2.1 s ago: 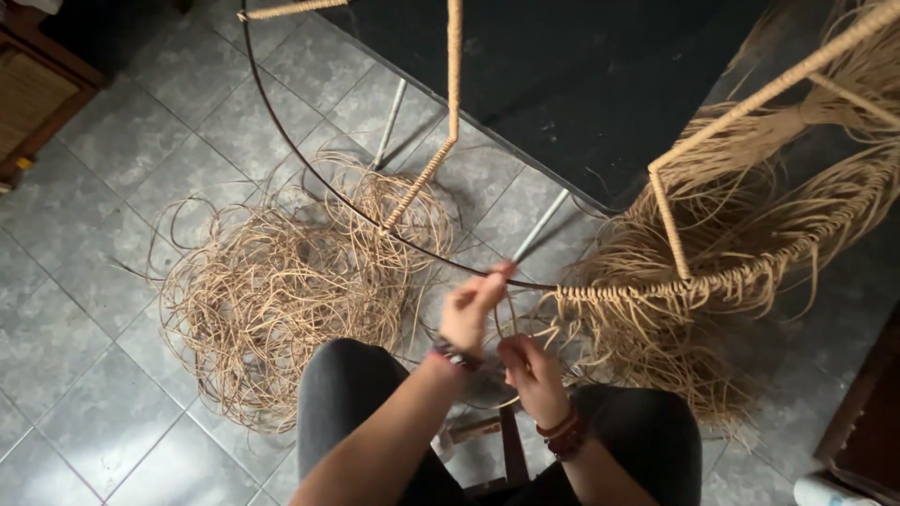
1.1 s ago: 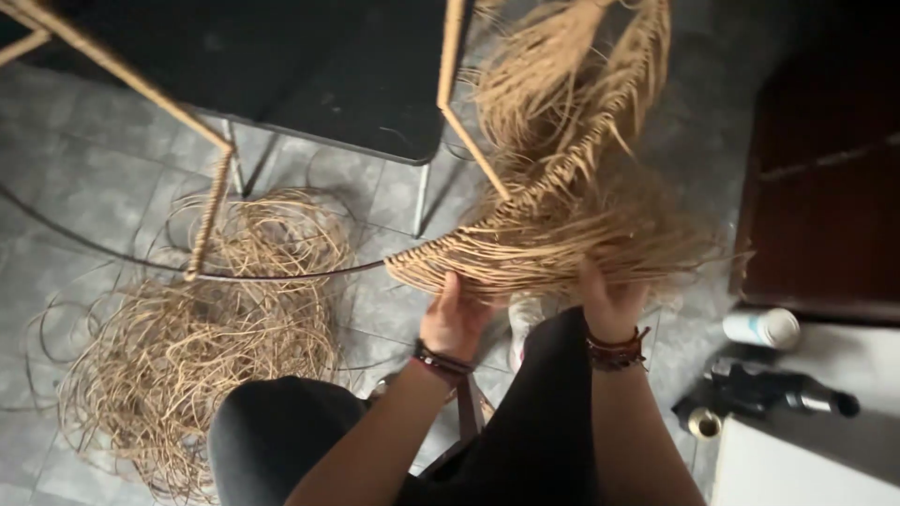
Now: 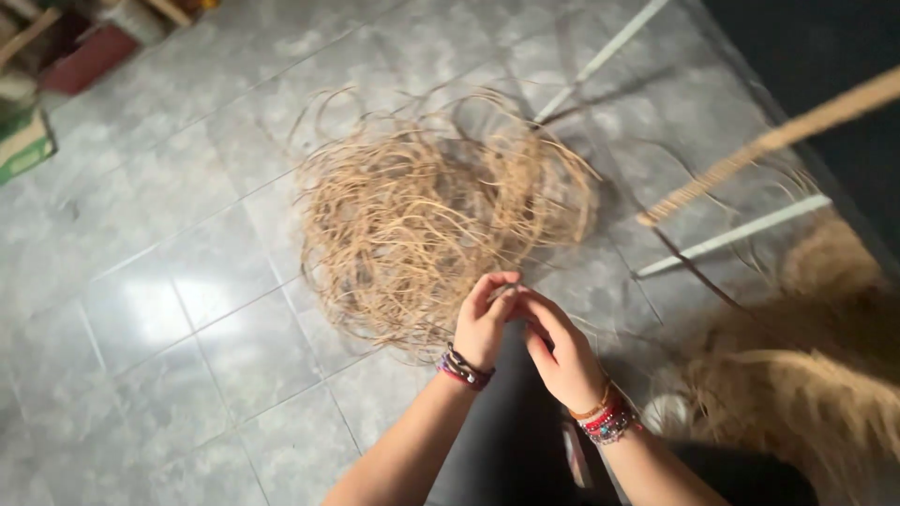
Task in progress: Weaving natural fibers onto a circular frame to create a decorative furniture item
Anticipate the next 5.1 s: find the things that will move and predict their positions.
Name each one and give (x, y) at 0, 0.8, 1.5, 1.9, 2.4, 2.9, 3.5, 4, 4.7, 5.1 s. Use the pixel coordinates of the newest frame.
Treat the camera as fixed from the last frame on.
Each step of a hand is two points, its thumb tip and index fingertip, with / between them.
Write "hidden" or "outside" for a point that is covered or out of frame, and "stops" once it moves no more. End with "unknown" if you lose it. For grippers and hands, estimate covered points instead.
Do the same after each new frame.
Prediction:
tan fiber strand: (506, 287) (439, 224) (458, 270) (482, 280) (522, 310) (499, 275) (574, 292) (570, 316) (713, 404) (767, 424)
left hand: (517, 292)/(518, 280) (466, 225)/(480, 230) (406, 204)/(409, 202) (497, 265)/(516, 255) (394, 248)/(405, 258) (564, 383)/(566, 382) (637, 397)/(632, 406) (594, 343)/(608, 376) (707, 431)/(704, 442) (756, 441)/(778, 426)
right hand: (533, 329)/(525, 293) (521, 267)/(519, 261) (507, 308)/(518, 327) (523, 319)/(519, 298) (597, 329)/(605, 358) (525, 284)/(512, 305) (616, 349)/(594, 335) (672, 398)/(640, 393) (771, 451)/(733, 427) (765, 447)/(727, 453)

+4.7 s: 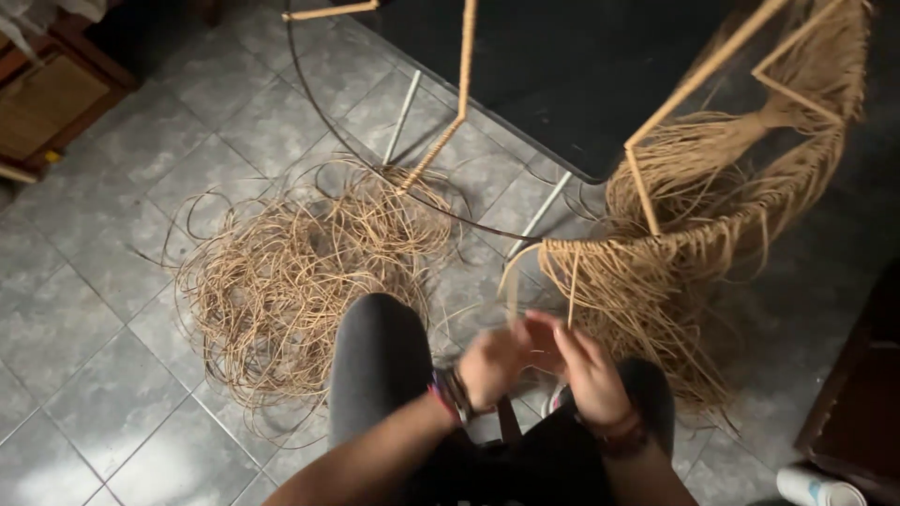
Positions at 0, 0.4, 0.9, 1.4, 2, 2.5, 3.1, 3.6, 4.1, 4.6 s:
tan fiber strand: (515, 316) (534, 309) (543, 310) (505, 308) (514, 328) (433, 377) (428, 380) (431, 379) (438, 367) (477, 308)
left hand: (520, 340)/(522, 349) (527, 324)/(541, 307) (545, 300)/(571, 313) (494, 294)/(520, 287) (484, 336)/(493, 327) (529, 384)/(526, 322) (495, 373)/(488, 345) (510, 374)/(508, 316) (445, 326)/(434, 330) (453, 311)/(449, 312)
right hand: (557, 332)/(535, 328) (540, 326)/(524, 345) (537, 332)/(531, 355) (547, 342)/(528, 354) (582, 347)/(574, 344) (536, 362)/(532, 355) (527, 365)/(521, 352) (524, 368)/(522, 356) (532, 359)/(513, 339) (536, 327)/(532, 324)

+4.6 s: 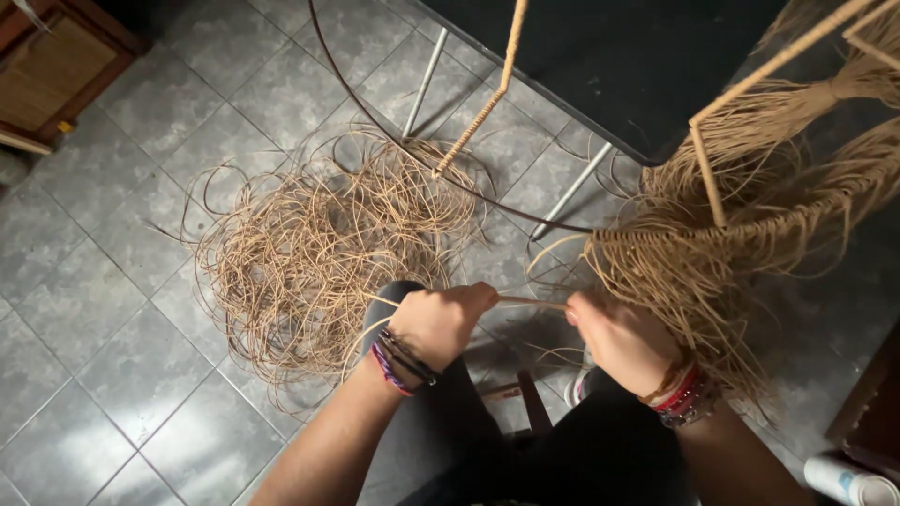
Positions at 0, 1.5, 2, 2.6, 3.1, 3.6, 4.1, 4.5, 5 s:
tan fiber strand: (513, 301) (502, 255) (541, 229) (543, 256) (547, 280) (545, 277) (546, 266) (550, 253) (548, 263)
left hand: (491, 307)/(486, 307) (542, 291)/(537, 291) (570, 225)/(558, 217) (540, 317)/(533, 319) (537, 320)/(541, 325) (522, 333)/(555, 342) (573, 296)/(580, 290) (560, 269)/(562, 268) (540, 284)/(533, 291)
right hand: (575, 321)/(571, 317) (556, 267)/(540, 262) (566, 248)/(575, 237) (555, 259)/(553, 258) (557, 250)/(557, 254) (558, 256)/(555, 258) (556, 254)/(557, 259) (557, 253)/(557, 258) (564, 254)/(562, 255)

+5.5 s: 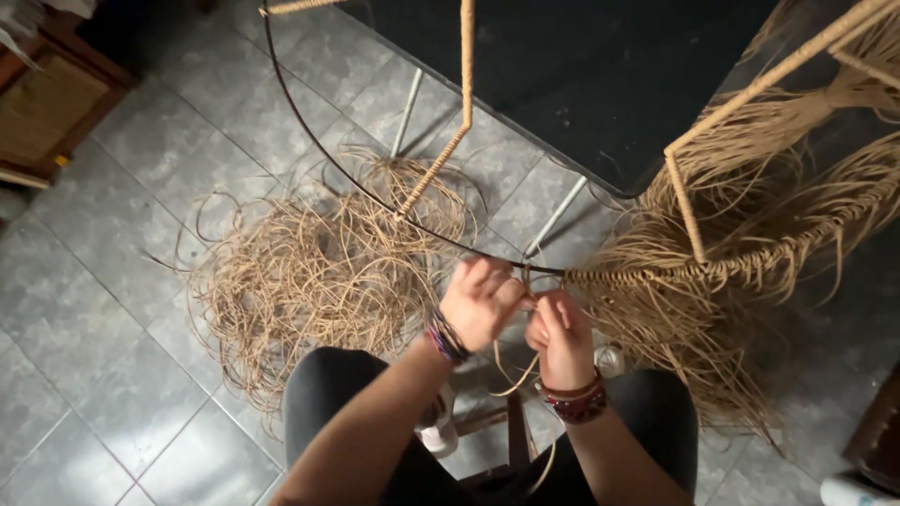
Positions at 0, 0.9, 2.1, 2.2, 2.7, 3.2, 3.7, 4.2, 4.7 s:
circular metal frame with fiber fringe: (685, 205) (685, 205) (682, 204) (682, 201) (693, 205) (693, 210) (692, 222) (475, 180) (475, 180)
tan fiber strand: (526, 306) (528, 285) (529, 306) (555, 306) (569, 318) hidden hidden hidden hidden
left hand: (533, 305)/(517, 289) (525, 218)/(513, 224) (495, 251)/(513, 255) (493, 253)/(513, 257) (577, 272)/(570, 261) (615, 312)/(623, 312) (610, 309)/(614, 314) (530, 350)/(515, 324) (329, 310)/(332, 301)
right hand: (544, 299)/(535, 303) (536, 313)/(536, 323) (534, 320)/(531, 338) (551, 328)/(547, 341) (557, 353)/(563, 347) (654, 362)/(653, 335) (780, 356)/(829, 348) (554, 352)/(573, 333) (350, 327)/(342, 303)

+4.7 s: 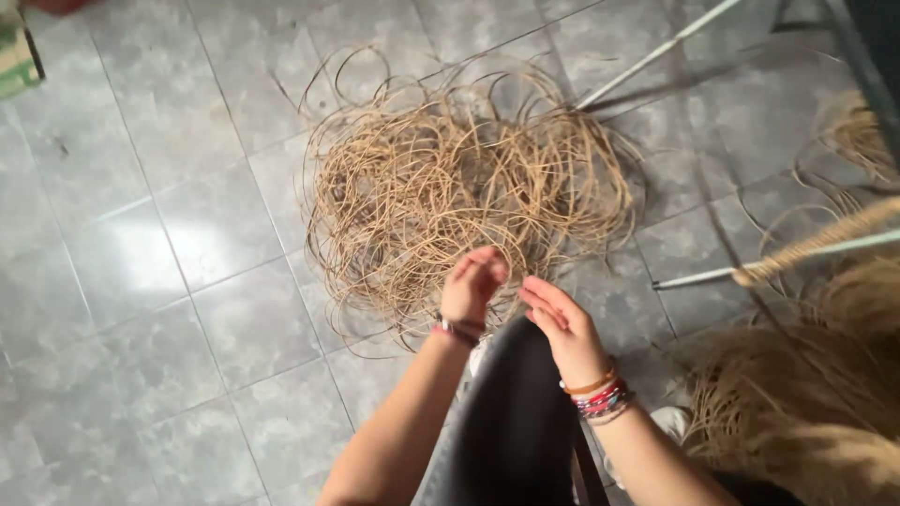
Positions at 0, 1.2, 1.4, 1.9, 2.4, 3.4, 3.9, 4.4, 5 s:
tan fiber strand: hidden (589, 315) (614, 296) (602, 311) (570, 364) (617, 372) (632, 402) (671, 421) outside
left hand: (485, 262)/(491, 253) (403, 231)/(422, 231) (475, 286)/(499, 302) (647, 460)/(657, 470) (561, 333)/(570, 351) outside (627, 425)/(636, 440) (661, 375)/(679, 399) (757, 471)/(755, 504)
right hand: (534, 311)/(533, 279) (619, 409)/(587, 416) (629, 406)/(602, 404) (600, 376)/(562, 374) (670, 454)/(669, 465) (627, 380)/(591, 375) (689, 438)/(648, 426) (717, 488)/(680, 479) outside/(729, 499)

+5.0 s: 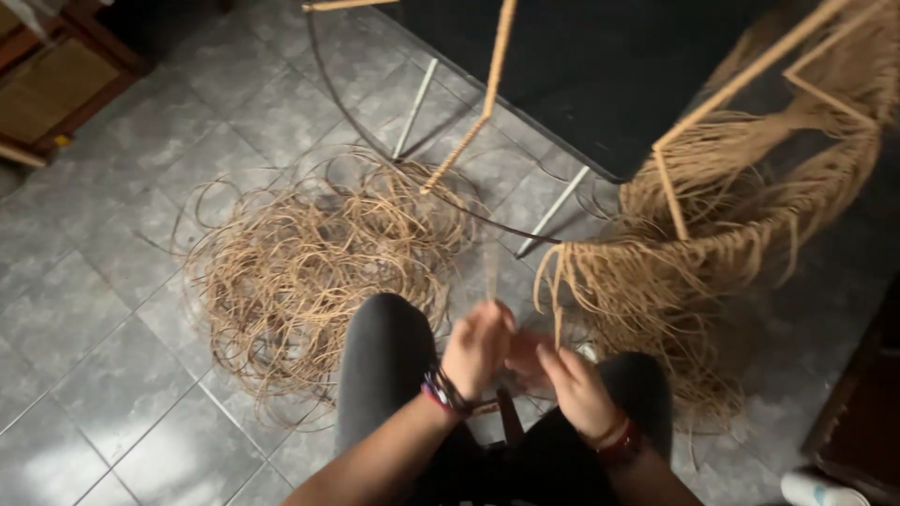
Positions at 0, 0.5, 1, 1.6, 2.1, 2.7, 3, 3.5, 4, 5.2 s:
circular metal frame with fiber fringe: (671, 194) (671, 194) (671, 194) (671, 194) (671, 194) (671, 194) (671, 194) (671, 194) (671, 194) (680, 210)
tan fiber strand: (513, 337) (574, 347) (574, 364) (550, 341) (531, 304) (505, 301) (458, 354) (464, 340) (503, 291) (490, 200)
left hand: (494, 305)/(512, 330) (549, 318)/(576, 311) (576, 321)/(590, 316) (524, 306)/(484, 233) (427, 305)/(431, 292) (408, 296)/(419, 282) (535, 341)/(548, 287) (543, 355)/(545, 293) (436, 278)/(440, 267) (497, 282)/(507, 233)
right hand: (539, 349)/(516, 344) (562, 350)/(548, 374) (560, 355)/(546, 380) (585, 349)/(579, 349) (665, 363)/(657, 359) (627, 349)/(628, 354) (543, 347)/(544, 350) (533, 348)/(542, 356) (579, 321)/(581, 320) (536, 218)/(538, 206)

